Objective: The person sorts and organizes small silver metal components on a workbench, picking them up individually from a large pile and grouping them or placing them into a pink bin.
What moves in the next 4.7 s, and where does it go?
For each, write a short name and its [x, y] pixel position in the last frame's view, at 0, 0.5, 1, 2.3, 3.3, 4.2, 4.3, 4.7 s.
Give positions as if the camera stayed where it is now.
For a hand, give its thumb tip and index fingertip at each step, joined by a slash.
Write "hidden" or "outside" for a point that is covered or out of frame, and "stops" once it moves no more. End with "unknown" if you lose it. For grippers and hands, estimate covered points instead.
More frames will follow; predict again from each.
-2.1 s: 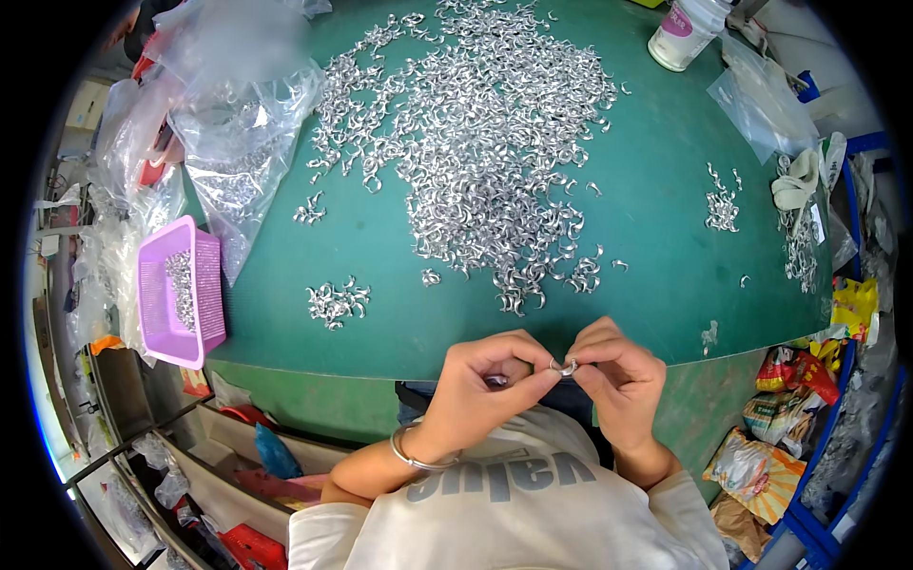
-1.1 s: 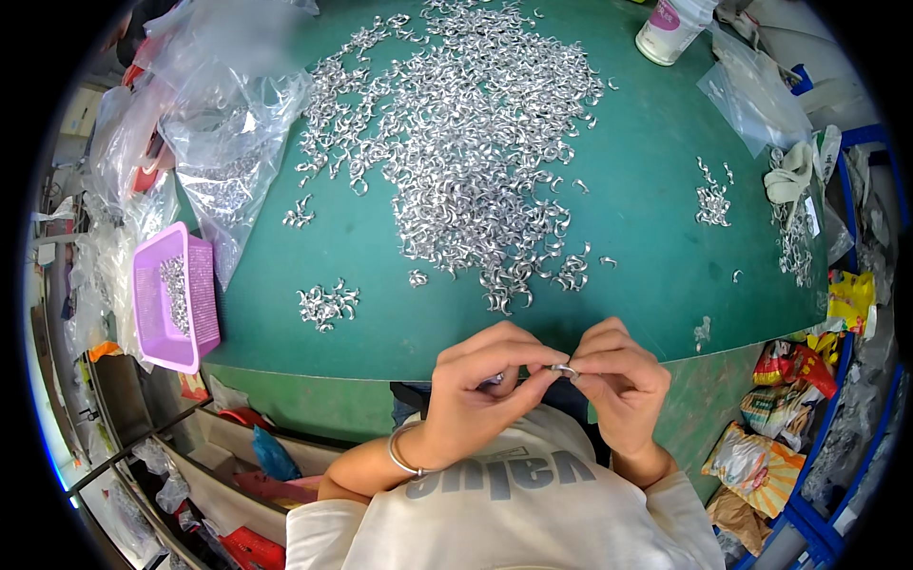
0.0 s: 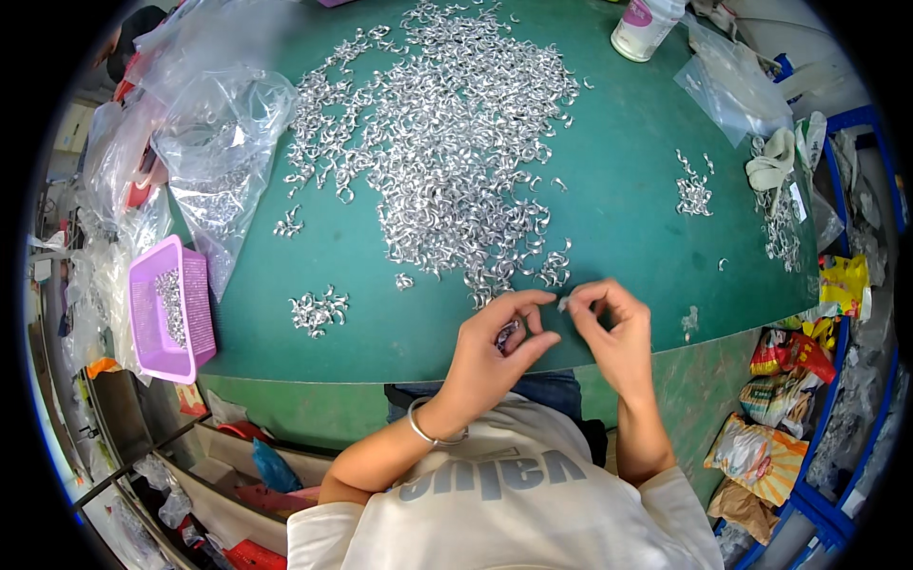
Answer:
handful of silver metal pieces: [506, 335] [504, 356] [506, 372] [503, 378] [507, 359] [501, 381] [500, 382] [502, 388]
curved silver metal piece: [564, 304] [558, 352] [556, 368] [555, 377] hidden hidden hidden hidden
curved silver metal piece: [566, 244] [566, 244] [566, 244] [566, 244] [583, 298] [552, 397] [552, 398] [552, 406]
left hand: [547, 335]/[551, 307] [546, 359]/[550, 347] [543, 376]/[552, 366] [545, 378]/[554, 364] [522, 369]/[539, 353] [527, 390]/[544, 370] [527, 391]/[543, 371] [528, 399]/[545, 378]
right hand: [576, 305]/[578, 302] [562, 358]/[564, 341] [563, 371]/[568, 359] [562, 374]/[570, 366] [585, 303]/[586, 291] unknown

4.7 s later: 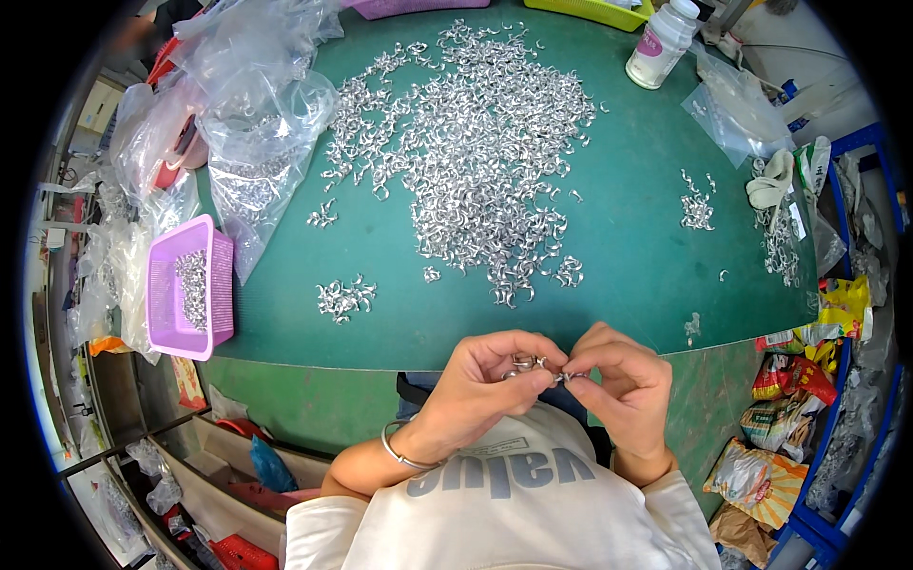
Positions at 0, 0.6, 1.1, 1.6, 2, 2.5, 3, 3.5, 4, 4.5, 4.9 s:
handful of silver metal pieces: [522, 365] [394, 311] [431, 337] [483, 372] [494, 364] [505, 355] [509, 357] [506, 362] [495, 361] stops
curved silver metal piece: [569, 376] [577, 361] [542, 369] [549, 373] [541, 350] hidden hidden hidden hidden hidden hidden
curved silver metal piece: [556, 380] [422, 292] hidden hidden hidden hidden hidden hidden hidden hidden hidden
curved silver metal piece: hidden hidden hidden hidden hidden [566, 276] [578, 288] [578, 328] [561, 351] stops
left hand: [546, 374]/[561, 357] [418, 298]/[420, 287] [518, 371]/[512, 337] [541, 379]/[543, 363] [519, 339]/[539, 353] [507, 325]/[531, 308] [497, 324]/[542, 305] [511, 345]/[535, 318] [543, 361]/[542, 348] [545, 368]/[547, 354] [543, 370]/[547, 356]
right hand: [563, 383]/[566, 365] [566, 367]/[570, 352] [553, 372]/[549, 354] [557, 377]/[559, 356] [578, 332]/[578, 317] [577, 282]/[576, 272] [584, 288]/[583, 276] [588, 329]/[583, 309] [573, 351]/[571, 334] [572, 354]/[567, 342] [569, 358]/[569, 346]

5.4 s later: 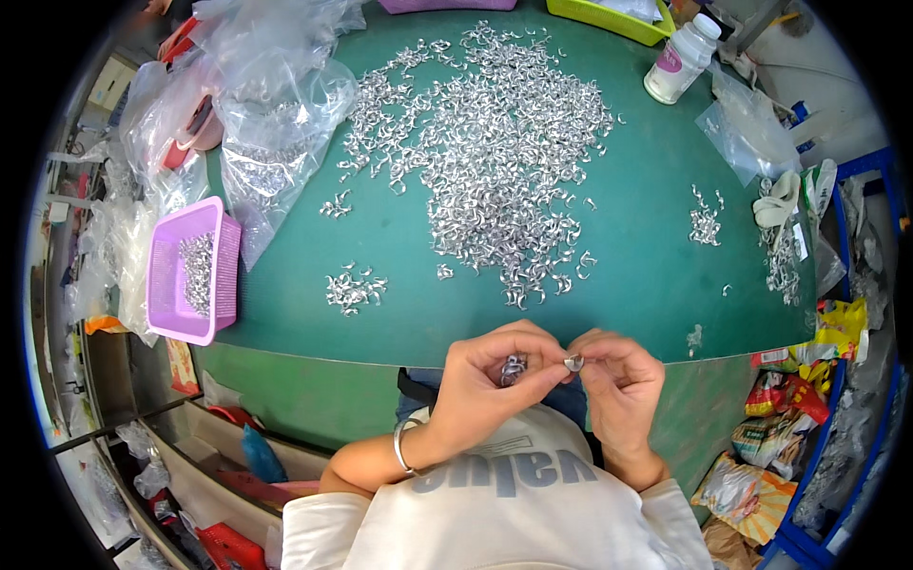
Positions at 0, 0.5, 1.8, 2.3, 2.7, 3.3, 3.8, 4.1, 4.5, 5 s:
handful of silver metal pieces: [512, 369] [534, 370] [540, 370] [538, 370] [539, 274] [535, 189] [533, 239] [531, 275] [526, 327] [534, 338]
curved silver metal piece: [573, 363] [604, 366] [613, 368] [610, 366] hidden hidden hidden hidden hidden hidden
curved silver metal piece: hidden hidden hidden hidden hidden hidden [589, 272] [595, 278] [586, 328] [596, 341]
left hand: [559, 374]/[564, 360] [585, 383]/[596, 365] [591, 383]/[604, 369] [594, 383]/[604, 366] [554, 204]/[554, 212] [545, 171]/[562, 162] [519, 314]/[538, 290] [543, 313]/[551, 298] [572, 334]/[576, 319] [575, 345]/[579, 343]
right hand: [580, 367]/[581, 351] [598, 376]/[603, 363] [616, 383]/[613, 370] [604, 378]/[614, 361] [582, 303]/[578, 284] [556, 293]/[559, 275] [602, 278]/[603, 263] [598, 289]/[600, 280] [588, 330]/[585, 321] [595, 336]/[594, 329]

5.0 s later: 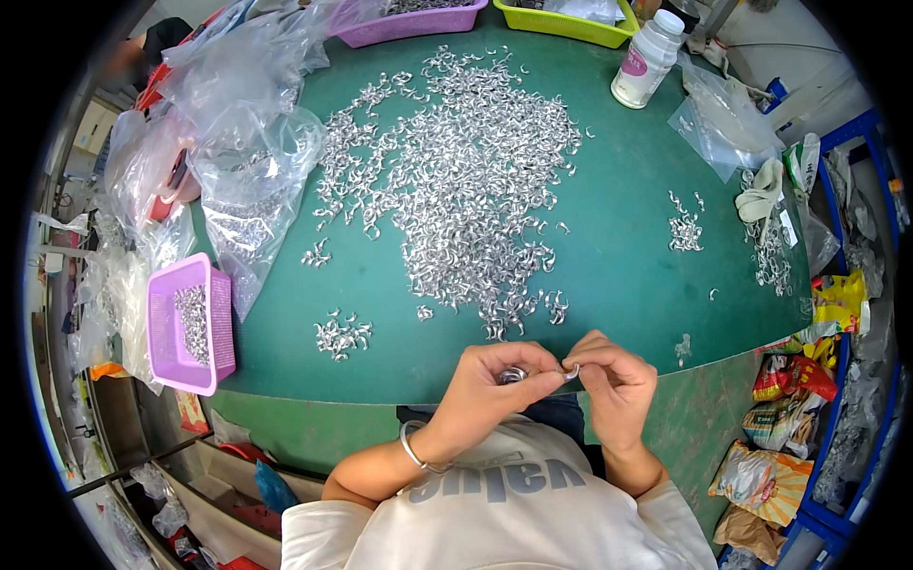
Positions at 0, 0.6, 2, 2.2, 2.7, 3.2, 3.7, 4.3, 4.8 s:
handful of silver metal pieces: [511, 375] [505, 379] [501, 382] [502, 382] [500, 373] [496, 365] [490, 373] [483, 383] [493, 371]
curved silver metal piece: [572, 372] [526, 361] hidden hidden hidden hidden hidden hidden hidden
curved silver metal piece: hidden hidden hidden hidden [562, 297] [552, 352] [385, 327] hidden hidden
curved silver metal piece: hidden hidden [574, 316] [574, 316] [574, 316] [574, 316] [575, 316] [538, 371] [532, 375]
left hand: [552, 379]/[556, 375] [523, 353]/[537, 355] [551, 385]/[553, 369] [551, 387]/[553, 373] [511, 337]/[527, 343] [543, 361]/[547, 345] [386, 334]/[380, 329] [531, 384]/[533, 364] [526, 376]/[523, 377]
right hand: [571, 367]/[569, 361] [566, 330]/[577, 299] [564, 374]/[558, 360] [564, 375]/[559, 363] [572, 304]/[575, 293] [556, 359]/[549, 349] [580, 327]/[586, 306] [548, 371]/[544, 367] [561, 357]/[562, 346]

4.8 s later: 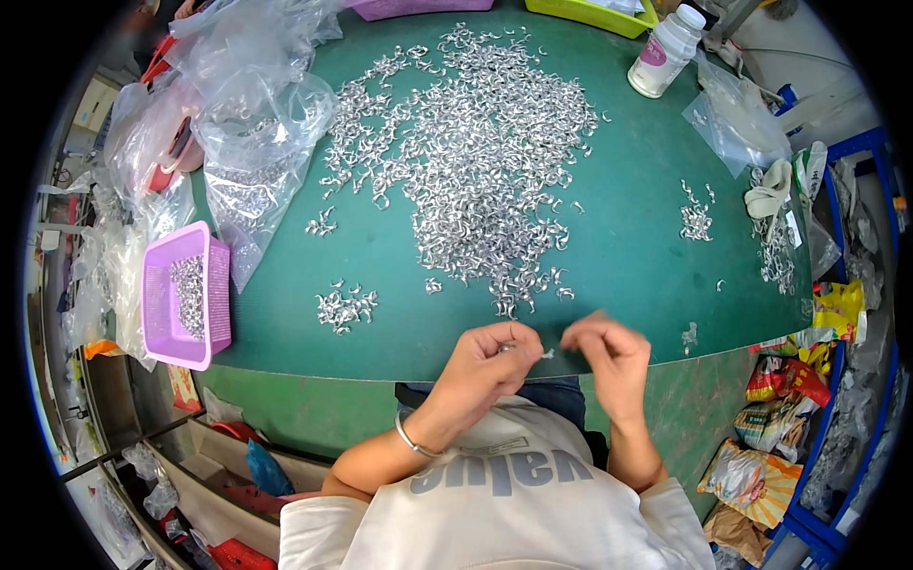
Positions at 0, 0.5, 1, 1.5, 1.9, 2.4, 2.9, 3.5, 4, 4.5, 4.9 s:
handful of silver metal pieces: [505, 348] [495, 359] [502, 362] [506, 375] [510, 378] [514, 380] [515, 376] hidden hidden [529, 343] [527, 344]
curved silver metal piece: [548, 353] [551, 361] [540, 375] hidden hidden hidden hidden hidden hidden hidden hidden
curved silver metal piece: [565, 292] [565, 295] [583, 349] [566, 376] [567, 385] [570, 387] [570, 386] outside hidden hidden hidden
curved silver metal piece: hidden hidden hidden hidden hidden hidden [561, 288] [561, 288] [584, 298] [588, 331] [589, 346]
left hand: [539, 355]/[536, 356] [542, 367]/[540, 362] [534, 374]/[530, 370] [553, 381]/[557, 373] [553, 384]/[558, 378] [555, 386]/[560, 384] [550, 380]/[556, 381] [486, 20]/[484, 35] [555, 202]/[568, 208] [569, 344]/[567, 334] [568, 352]/[572, 340]
right hand: [573, 337]/[574, 326] [576, 305]/[580, 299] [587, 354]/[582, 349] [565, 379]/[567, 369] [562, 388]/[577, 376] [563, 392]/[579, 380] [565, 385]/[577, 379] [562, 304]/[567, 284] [581, 294]/[584, 285] [581, 325]/[590, 310] [578, 350]/[588, 328]

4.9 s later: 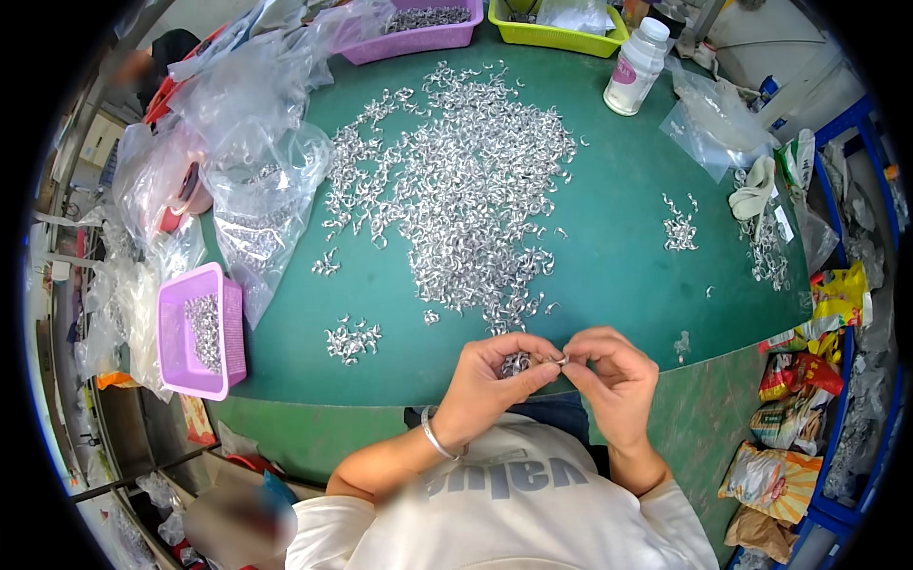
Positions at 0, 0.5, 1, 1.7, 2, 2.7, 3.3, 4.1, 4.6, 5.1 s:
handful of silver metal pieces: [515, 363] [505, 383] hidden hidden hidden [487, 379] [492, 382] [472, 375] [457, 387] [453, 396]
curved silver metal piece: [561, 361] [560, 374] [413, 328] [388, 326] stops
curved silver metal piece: [551, 308] [551, 308] [551, 308] [538, 359] [536, 389] [541, 377] [539, 383] [514, 366] [511, 379] [513, 390]
left hand: [553, 368]/[557, 358] [555, 387]/[552, 374] [413, 339]/[408, 331] [528, 354]/[539, 364] [530, 372]/[544, 394] [531, 380]/[535, 372] [532, 382]/[541, 376] [504, 373]/[515, 368] [497, 387]/[506, 377] [501, 403]/[504, 391]
right hand: [563, 366]/[569, 345] [565, 375]/[564, 361] [558, 321]/[559, 299] [541, 364]/[542, 336] [542, 374]/[539, 365] [543, 384]/[555, 364] [542, 389]/[552, 376] [549, 352]/[549, 336] [510, 394]/[511, 371] [510, 395]/[505, 382]

